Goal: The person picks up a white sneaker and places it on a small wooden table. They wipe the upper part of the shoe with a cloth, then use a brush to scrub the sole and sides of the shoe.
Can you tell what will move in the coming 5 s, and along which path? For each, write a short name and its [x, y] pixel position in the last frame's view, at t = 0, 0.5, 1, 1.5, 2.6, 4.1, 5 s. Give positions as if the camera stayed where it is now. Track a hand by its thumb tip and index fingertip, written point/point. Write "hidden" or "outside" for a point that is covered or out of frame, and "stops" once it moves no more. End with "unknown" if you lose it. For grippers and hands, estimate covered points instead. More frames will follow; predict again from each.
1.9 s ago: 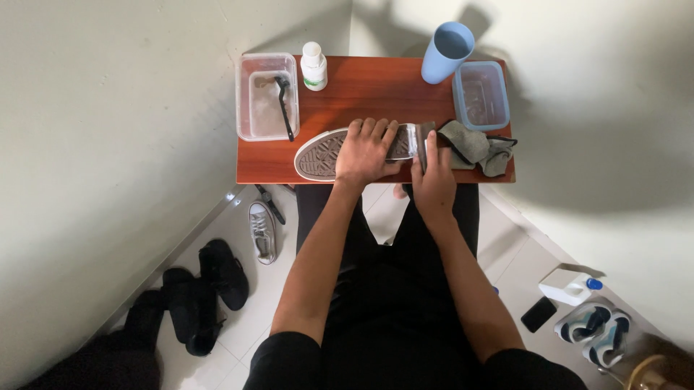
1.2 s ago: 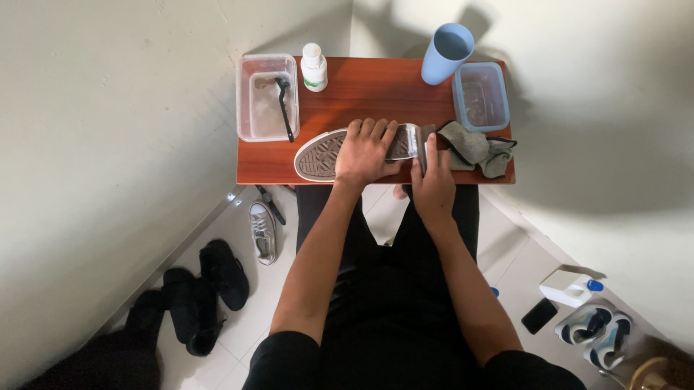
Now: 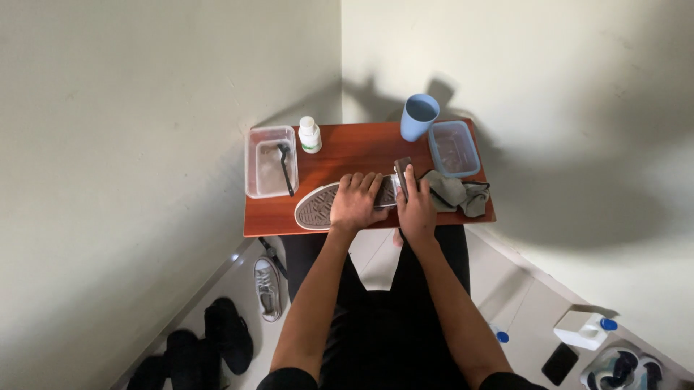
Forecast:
brown scrubbing brush: [404, 179] [415, 187] [406, 191] [406, 199] [413, 192] [408, 198] [400, 177]
right hand: [401, 188]/[411, 165] [409, 196]/[420, 174] [399, 200]/[412, 177] [400, 208]/[411, 185] [407, 201]/[419, 179] [404, 208]/[413, 186] [397, 190]/[406, 166]

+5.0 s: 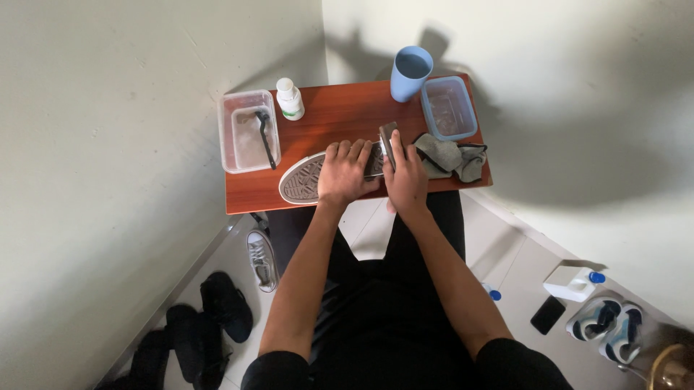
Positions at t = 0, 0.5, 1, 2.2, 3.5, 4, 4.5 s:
brown scrubbing brush: [390, 144] [400, 154] [406, 169] [396, 153] [393, 163] stops
right hand: [387, 158]/[396, 131] [395, 166]/[403, 141] [402, 180]/[409, 156] [392, 167]/[400, 140] [391, 174]/[397, 147] [394, 172]/[403, 146] [390, 171]/[397, 145]

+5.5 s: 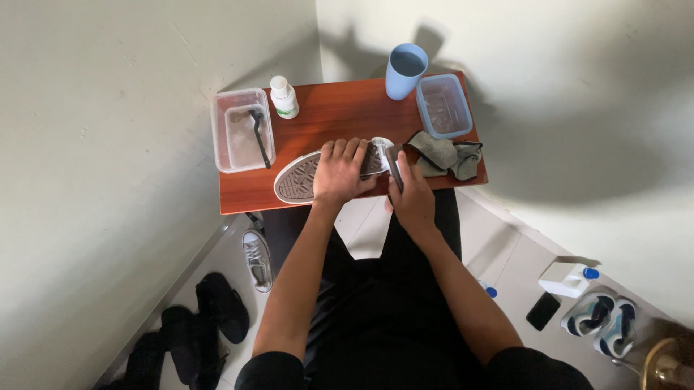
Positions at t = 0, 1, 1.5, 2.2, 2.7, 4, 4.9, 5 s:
brown scrubbing brush: [397, 167] [391, 150] [395, 172] [396, 175] [385, 150] [398, 164] [399, 164] [392, 166]
right hand: [393, 178]/[400, 150] [389, 162]/[395, 135] [390, 184]/[398, 158] [387, 187]/[401, 161] [381, 164]/[393, 137] [391, 175]/[407, 151] [392, 175]/[408, 151] [386, 178]/[399, 152]

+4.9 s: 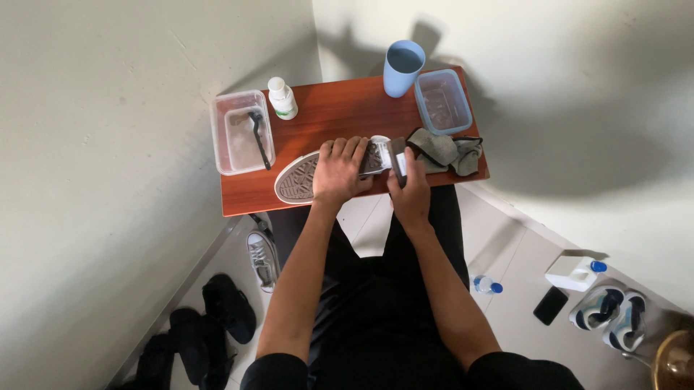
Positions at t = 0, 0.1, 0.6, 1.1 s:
brown scrubbing brush: [400, 160] [392, 163] [402, 156] [385, 152]
right hand: [393, 172]/[409, 147] [387, 175]/[399, 148] [395, 168]/[411, 144] [384, 165]/[394, 139]

